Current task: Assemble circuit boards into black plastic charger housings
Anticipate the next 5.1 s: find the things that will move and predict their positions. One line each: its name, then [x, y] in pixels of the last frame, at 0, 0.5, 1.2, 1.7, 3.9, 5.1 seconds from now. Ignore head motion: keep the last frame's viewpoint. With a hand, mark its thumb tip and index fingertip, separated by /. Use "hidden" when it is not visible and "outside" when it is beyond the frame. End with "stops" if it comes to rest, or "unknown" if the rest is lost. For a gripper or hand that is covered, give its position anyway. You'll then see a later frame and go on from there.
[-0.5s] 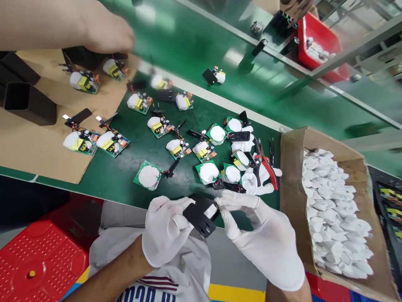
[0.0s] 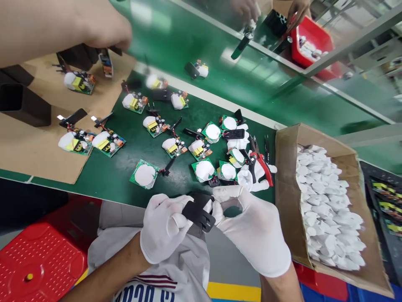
black plastic charger housing with plug cover: [199, 213] [194, 210] [206, 198] [199, 201] hidden hidden
circuit board with white pad and black cover: [200, 70] [200, 70] [200, 70] [200, 70] [200, 70] outside
left hand: [185, 206]/[192, 213] [182, 205]/[171, 229] [190, 202]/[189, 219] [188, 216]/[187, 219] [114, 102]/[116, 105] [97, 69]/[104, 74]
right hand: [220, 198]/[212, 194] [217, 201]/[214, 192] [211, 209]/[210, 201] [214, 218]/[207, 209] unknown

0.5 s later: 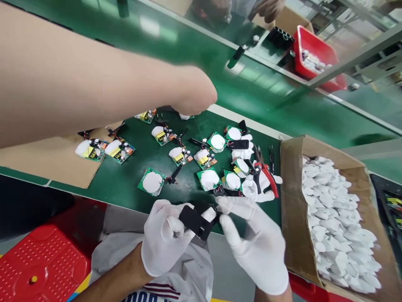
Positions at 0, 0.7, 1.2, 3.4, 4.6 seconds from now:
black plastic charger housing with plug cover: [199, 220] [210, 208] [203, 211] hidden hidden
circuit board with white pad and black cover: [186, 49] [186, 49] [186, 49] [186, 49] [83, 13]
left hand: [186, 214]/[175, 238] [194, 212]/[193, 229] [192, 226]/[191, 229] [125, 113]/[127, 116] [112, 84]/[117, 88]
right hand: [221, 212]/[218, 203] [214, 220]/[214, 212] [218, 229]/[210, 219] unknown

